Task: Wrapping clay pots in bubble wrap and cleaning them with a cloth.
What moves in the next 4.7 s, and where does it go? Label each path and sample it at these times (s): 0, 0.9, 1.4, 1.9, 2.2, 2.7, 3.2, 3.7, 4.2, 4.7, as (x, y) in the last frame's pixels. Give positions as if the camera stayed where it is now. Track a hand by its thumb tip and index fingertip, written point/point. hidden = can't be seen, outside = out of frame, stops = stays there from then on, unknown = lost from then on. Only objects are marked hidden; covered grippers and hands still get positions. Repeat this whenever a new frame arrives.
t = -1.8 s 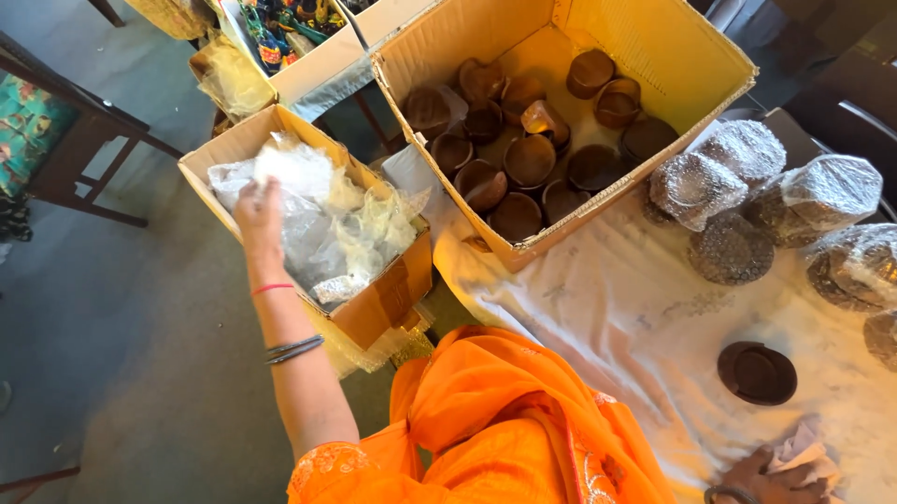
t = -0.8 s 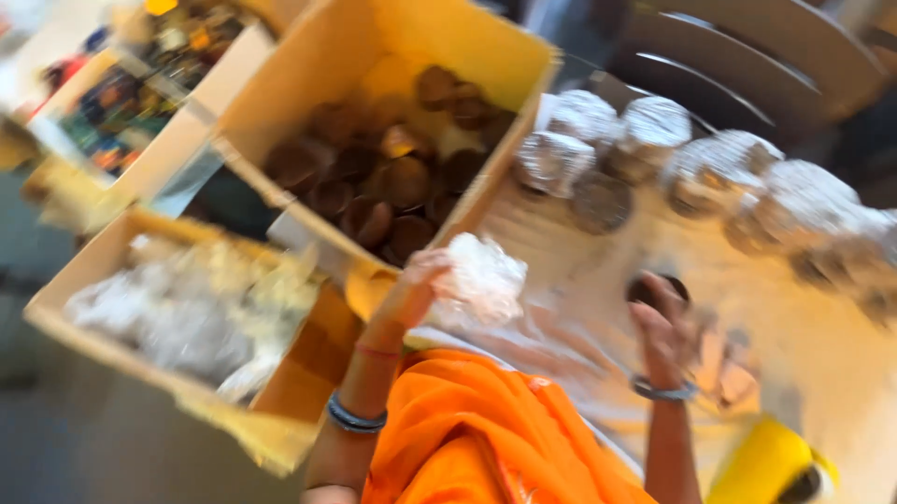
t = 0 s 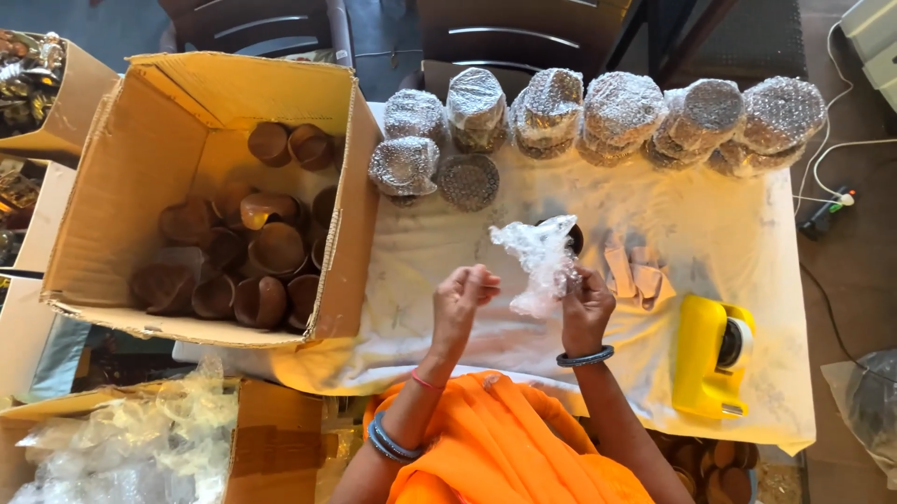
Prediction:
clear bubble wrap sheet: (540, 262) (540, 279) (562, 282) (547, 303) (532, 296) (500, 294) (542, 266) (539, 246) (556, 235) (558, 240)
left hand: (489, 274)/(496, 275) (462, 260)/(443, 241) (532, 260)/(506, 239) (507, 242)/(492, 260) (480, 223)/(475, 251) (490, 263)/(488, 268) (507, 243)/(500, 214) (534, 300)/(515, 253) (563, 273)/(551, 217) (563, 275)/(545, 216)
right hand: (565, 277)/(565, 270) (631, 271)/(626, 277) (620, 279)/(616, 274) (632, 285)/(629, 301) (622, 279)/(620, 298) (563, 311)/(561, 304) (586, 275)/(590, 272) (569, 220)/(591, 200) (593, 205)/(611, 187) (592, 224)/(607, 212)

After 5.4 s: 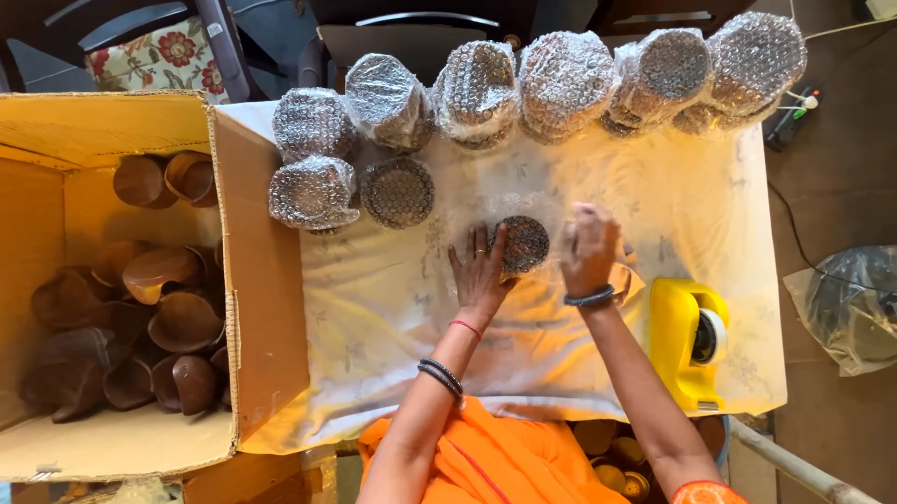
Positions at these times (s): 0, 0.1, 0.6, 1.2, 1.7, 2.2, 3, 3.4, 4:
clear bubble wrap sheet: (516, 241) (508, 239) (512, 254) (502, 261) (510, 263) (507, 264) (499, 268) (508, 275) (529, 263)
shallow brown clay pot: (520, 244) (520, 244) (514, 254) (502, 261) (510, 261) (507, 263) (499, 267) (507, 280) (511, 275)
left hand: (516, 281)/(501, 224) (515, 280)/(500, 223) (495, 294)/(469, 229) (491, 300)/(465, 245) (510, 284)/(507, 229) (506, 300)/(498, 229) (483, 298)/(484, 237) (492, 258)/(483, 264) (425, 273)/(416, 268)
right hand: (567, 226)/(568, 209) (532, 238)/(522, 223) (542, 247)/(537, 220) (515, 282)/(535, 228) (515, 284)/(528, 231) (496, 273)/(514, 227) (505, 303)/(517, 240) (533, 258)/(523, 258) (605, 291)/(600, 289)

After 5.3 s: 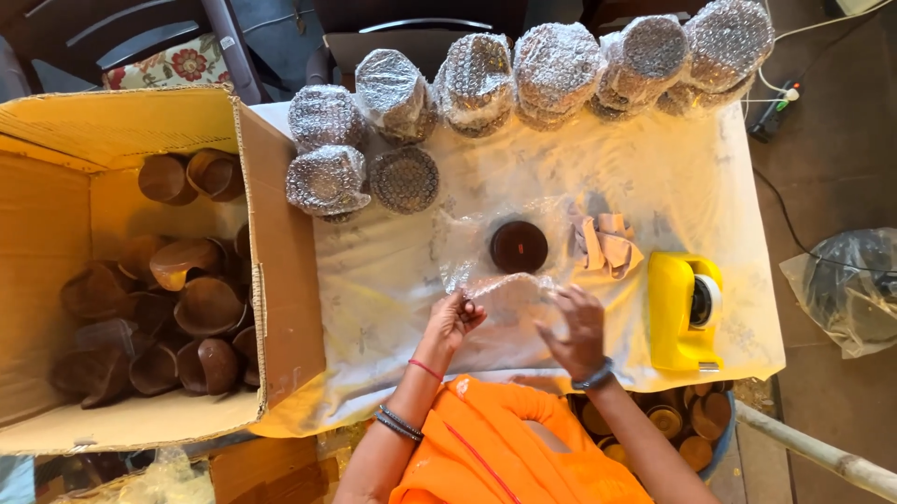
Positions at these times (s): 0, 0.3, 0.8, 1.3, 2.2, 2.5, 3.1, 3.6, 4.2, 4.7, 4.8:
clear bubble wrap sheet: (510, 259) (508, 255) (517, 241) (513, 239) (509, 237) (503, 237) (507, 240) (511, 251) stops
left hand: (460, 287)/(464, 299) (448, 263)/(458, 273) (523, 292)/(529, 247) (509, 284)/(518, 243) (518, 283)/(504, 243) (524, 280)/(506, 246) (518, 271)/(509, 249) (505, 254)/(516, 225) (510, 263)/(514, 244) stops
right hand: (546, 313)/(561, 292) (543, 272)/(546, 256) (542, 251)/(552, 243) (562, 248)/(573, 222) (554, 213)/(560, 203) (505, 212)/(506, 181) (506, 219)/(508, 188) (528, 248)/(520, 234) (566, 259)/(560, 250) (536, 256)/(540, 229) (524, 261)/(528, 231)

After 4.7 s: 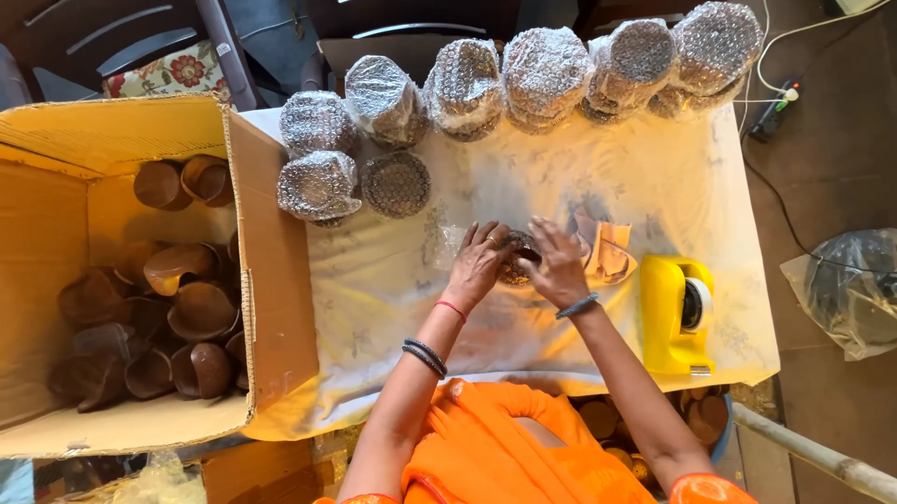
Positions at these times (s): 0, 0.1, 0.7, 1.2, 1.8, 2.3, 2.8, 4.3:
left hand: (504, 267)/(517, 245) (505, 266)/(515, 247) (495, 266)/(496, 239) (459, 247)/(467, 249) (505, 272)/(505, 236) (502, 265)/(520, 244) (503, 263)/(520, 246) (501, 264)/(508, 251)
right hand: (528, 261)/(533, 234) (517, 266)/(521, 236) (517, 269)/(518, 242) (517, 271)/(519, 244) (518, 270)/(521, 244) (521, 264)/(528, 241) (591, 262)/(590, 244) (547, 258)/(545, 237)

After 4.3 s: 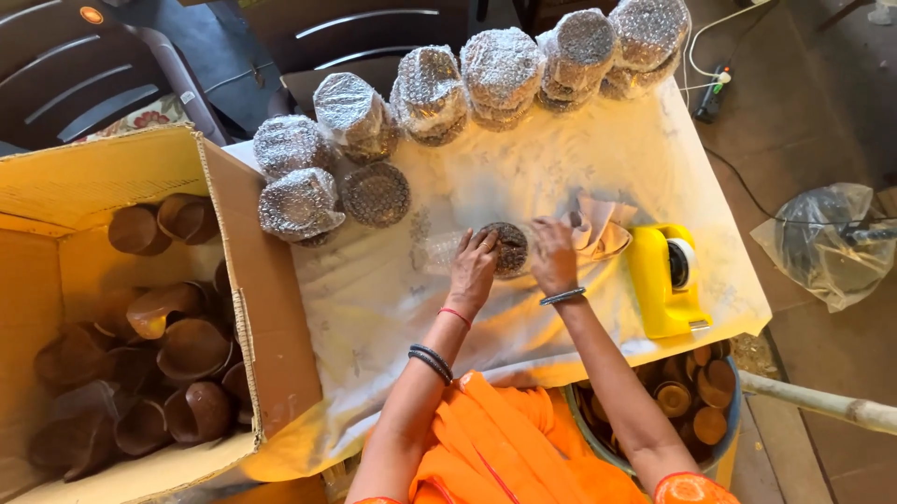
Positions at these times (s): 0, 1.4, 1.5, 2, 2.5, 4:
left hand: (493, 256)/(498, 243) (459, 251)/(467, 249) (460, 250)/(468, 248) (443, 258)/(418, 218) (459, 248)/(474, 239) (486, 266)/(485, 240)
right hand: (536, 243)/(531, 223) (499, 253)/(487, 225) (485, 260)/(486, 224) (480, 254)/(487, 245) (483, 253)/(491, 227) (508, 242)/(507, 234)

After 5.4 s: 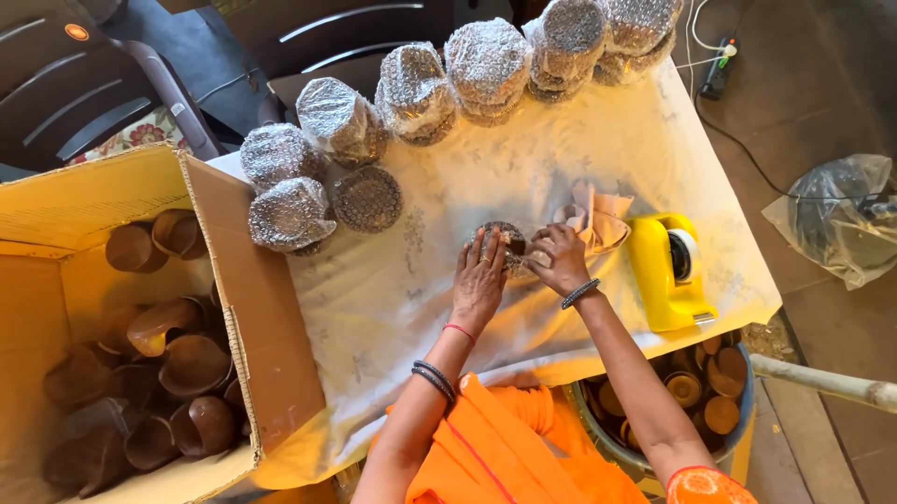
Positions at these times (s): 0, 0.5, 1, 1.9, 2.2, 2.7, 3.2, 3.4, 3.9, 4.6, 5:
right hand: (526, 262)/(530, 250) (512, 243)/(518, 226) (533, 249)/(550, 215) (570, 246)/(566, 245) (544, 253)/(534, 231) (559, 217)/(562, 206) (527, 241)/(531, 233) (518, 239)/(520, 232) (524, 257)/(517, 234) (511, 256)/(512, 246) (516, 252)/(512, 242)

